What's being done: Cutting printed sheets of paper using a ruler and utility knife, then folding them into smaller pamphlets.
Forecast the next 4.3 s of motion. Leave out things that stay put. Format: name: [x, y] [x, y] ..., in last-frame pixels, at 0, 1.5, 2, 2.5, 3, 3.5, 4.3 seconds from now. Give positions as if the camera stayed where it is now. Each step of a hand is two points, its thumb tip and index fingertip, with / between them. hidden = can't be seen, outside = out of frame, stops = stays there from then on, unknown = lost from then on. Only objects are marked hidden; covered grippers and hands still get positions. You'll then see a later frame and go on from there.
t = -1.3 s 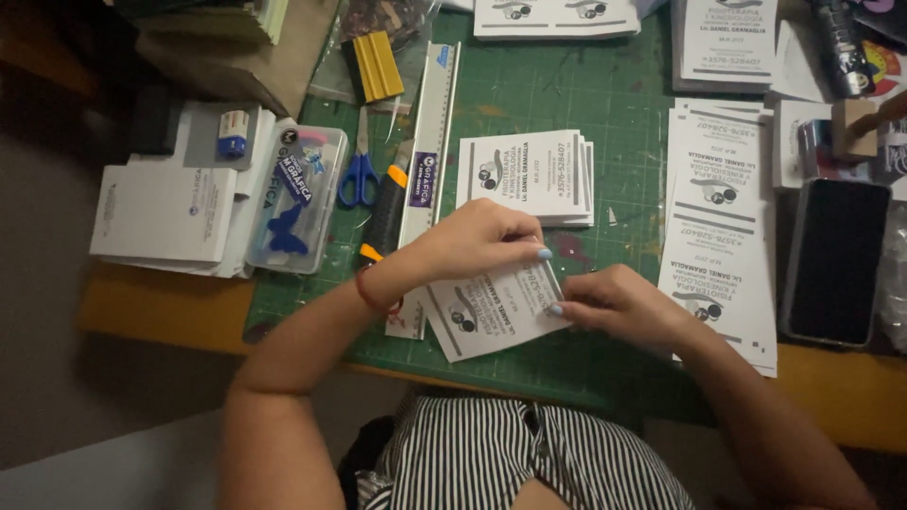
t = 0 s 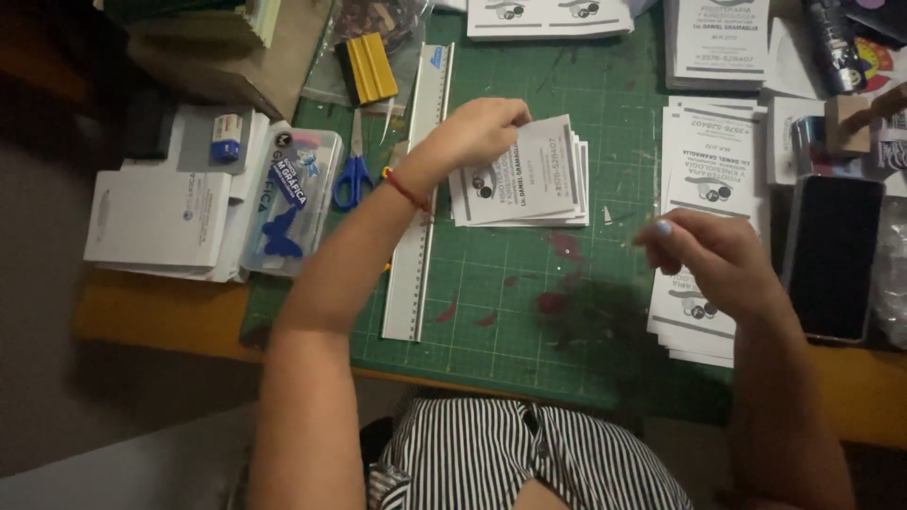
printed white paper sheet: [709, 205] [709, 205] [742, 221] [734, 243] [704, 210] [612, 191] [581, 218]
left hand: [515, 128]/[525, 138] [701, 279]/[732, 176] [701, 271]/[739, 193] [707, 240]/[740, 180] [624, 219]/[637, 117] [542, 209]/[556, 215] [527, 234]/[547, 200]
right hand: [660, 230]/[638, 244] [866, 166]/[816, 173] [859, 166]/[815, 168] [723, 204]/[766, 175] [757, 206]/[745, 190] [677, 197]/[673, 172] [617, 244]/[619, 192]

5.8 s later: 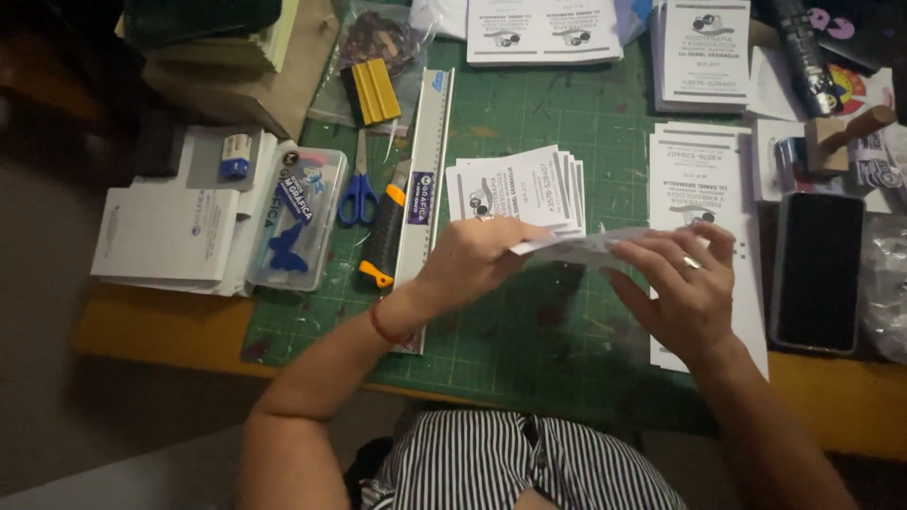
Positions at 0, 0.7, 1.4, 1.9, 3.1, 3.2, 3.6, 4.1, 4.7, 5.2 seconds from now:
printed white paper sheet: [588, 246] [580, 254] [579, 251] [572, 260] [578, 233] [581, 232] [584, 237] stops
left hand: [544, 245]/[548, 238] [553, 251]/[560, 235] [542, 268]/[548, 243] [528, 246]/[532, 257] [529, 227]/[529, 212] [527, 227]/[521, 179] [532, 223]/[544, 208] [536, 233]/[544, 217] stops
right hand: [608, 266]/[611, 247] [602, 271]/[595, 259] [596, 282]/[594, 271] [623, 273]/[629, 265] [604, 272]/[618, 205] [608, 264]/[624, 204] [612, 255]/[629, 206] [619, 251]/[631, 207] stops

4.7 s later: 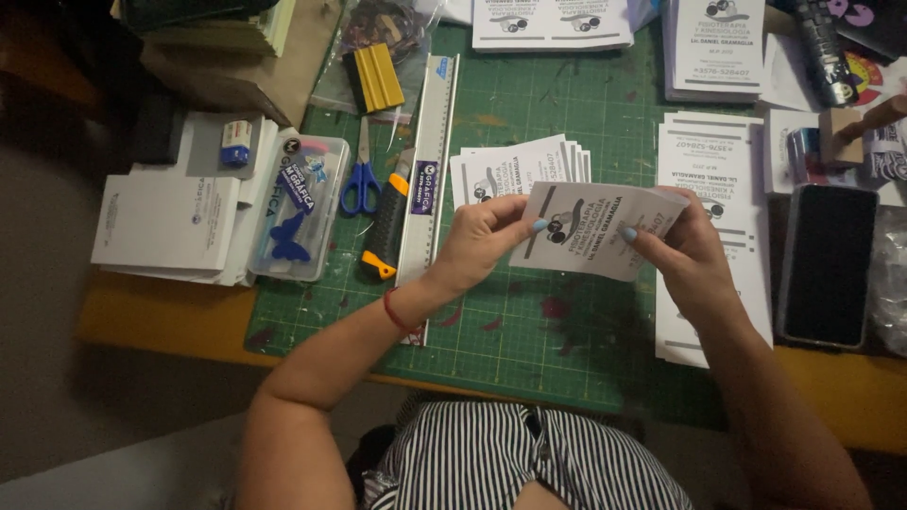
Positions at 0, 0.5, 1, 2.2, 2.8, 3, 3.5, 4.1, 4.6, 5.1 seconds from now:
printed white paper sheet: [598, 231] [599, 231] [597, 232] [589, 219] [562, 328] [559, 333] [546, 310] [559, 325] [578, 295] [596, 249]
left hand: [550, 223]/[555, 205] [544, 223]/[555, 205] [539, 221]/[551, 204] [518, 206]/[533, 180] [575, 245]/[578, 227] [595, 259]/[588, 258] [580, 239]/[573, 244] [595, 254]/[592, 259] [562, 207]/[561, 213] [571, 207]/[573, 216]
right hand: [630, 242]/[641, 199] [629, 241]/[641, 196] [631, 239]/[636, 199] [662, 224]/[643, 225] [607, 264]/[599, 280] [604, 269]/[595, 284] [623, 263]/[607, 271] [609, 268]/[599, 281] [636, 254]/[627, 271] [662, 235]/[651, 242]

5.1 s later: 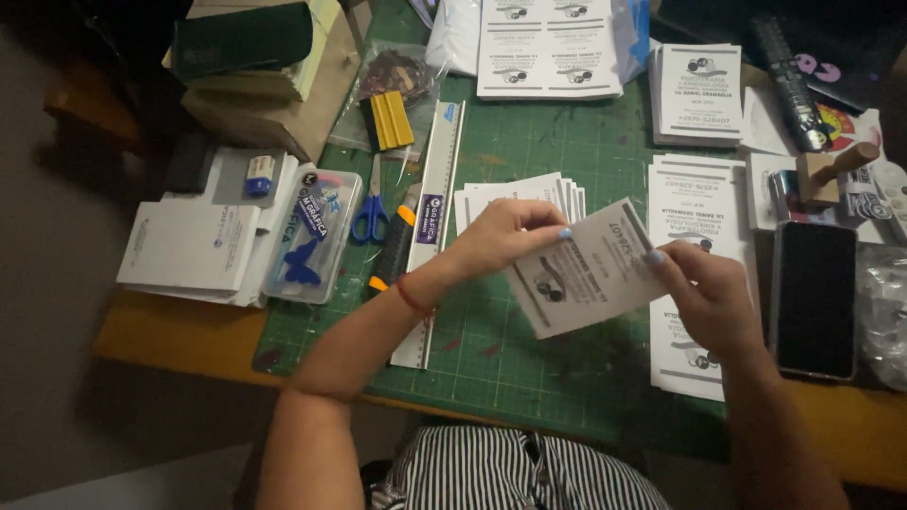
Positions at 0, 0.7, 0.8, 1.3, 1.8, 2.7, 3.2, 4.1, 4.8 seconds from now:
printed white paper sheet: [588, 271] [523, 166] [515, 187] [523, 222] [520, 207] stops
printed white paper sheet: [704, 246] [704, 246] [704, 246] [704, 246] [704, 246] [704, 246] [776, 263] [807, 268] [779, 257]
left hand: [567, 236]/[570, 245] [498, 127]/[508, 138] [497, 145]/[505, 157] [534, 177]/[536, 166] [693, 277]/[695, 181] [688, 234]/[692, 164] [687, 219]/[708, 180] [683, 184]/[701, 182] [690, 171]/[710, 156]
right hand: [654, 264]/[644, 272] [717, 239]/[704, 272] [712, 242]/[697, 269] [775, 232]/[750, 263] [797, 234]/[757, 252] [800, 228]/[765, 242] [796, 228]/[762, 240] stops

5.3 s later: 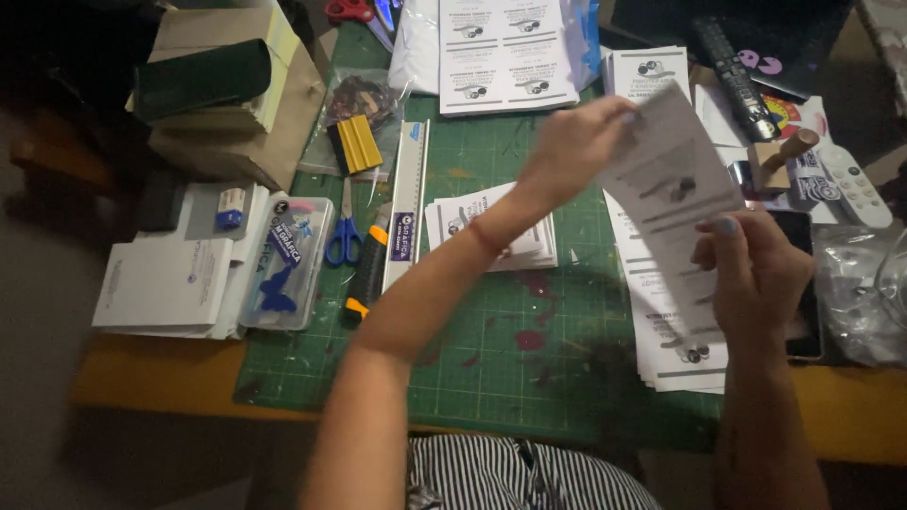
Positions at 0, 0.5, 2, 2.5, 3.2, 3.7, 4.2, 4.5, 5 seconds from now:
printed white paper sheet: [679, 215] [547, 251] [562, 264] [542, 263] [540, 264] [541, 266] [526, 259] [520, 257] [512, 251]
left hand: [634, 120]/[642, 120] [519, 230]/[542, 238] [516, 259]/[526, 256] [506, 254]/[498, 205] [509, 261]/[512, 223] [508, 260]/[515, 228] [487, 244]/[494, 211] [483, 238]/[487, 207] [471, 235]/[477, 200]
right hand: [723, 219]/[705, 235] [639, 255]/[698, 166] [621, 261]/[625, 233] [597, 267]/[611, 227] [600, 263]/[613, 225] [597, 261]/[611, 228] [594, 257]/[586, 246] [605, 254]/[590, 247] [587, 264]/[576, 270]

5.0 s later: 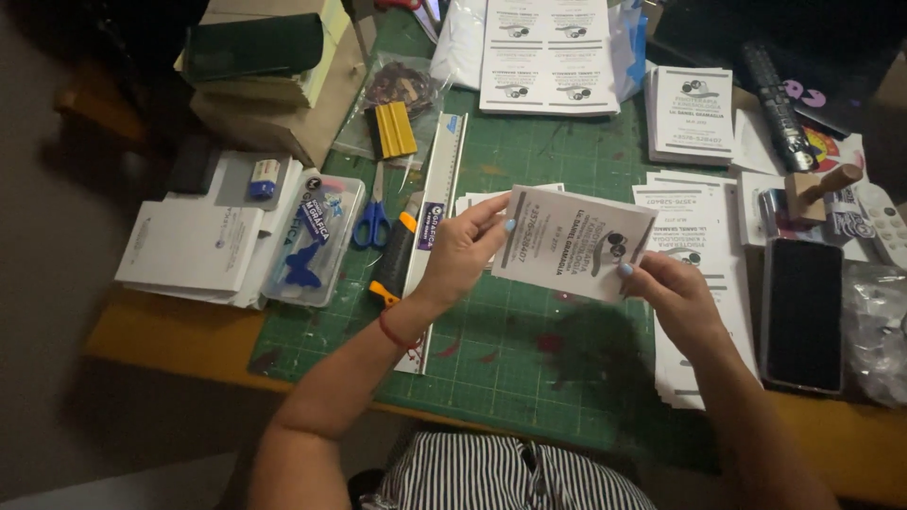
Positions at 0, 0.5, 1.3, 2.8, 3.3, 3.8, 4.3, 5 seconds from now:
printed white paper sheet: [575, 244] [571, 236] [574, 246] [536, 312] [533, 323] [534, 317] [539, 309] [567, 252]
left hand: [512, 229]/[522, 195] [507, 222]/[512, 190] [512, 228]/[519, 195] [602, 291]/[595, 288] [593, 291]/[593, 287] [585, 266]/[587, 264] [587, 242]/[587, 243] [558, 224]/[568, 218]
right hand: [623, 270]/[609, 275] [616, 279]/[604, 298] [624, 270]/[614, 289] [592, 308]/[593, 316] [594, 304]/[600, 317] [595, 303]/[603, 320] [600, 298]/[613, 317] [619, 276]/[624, 297]

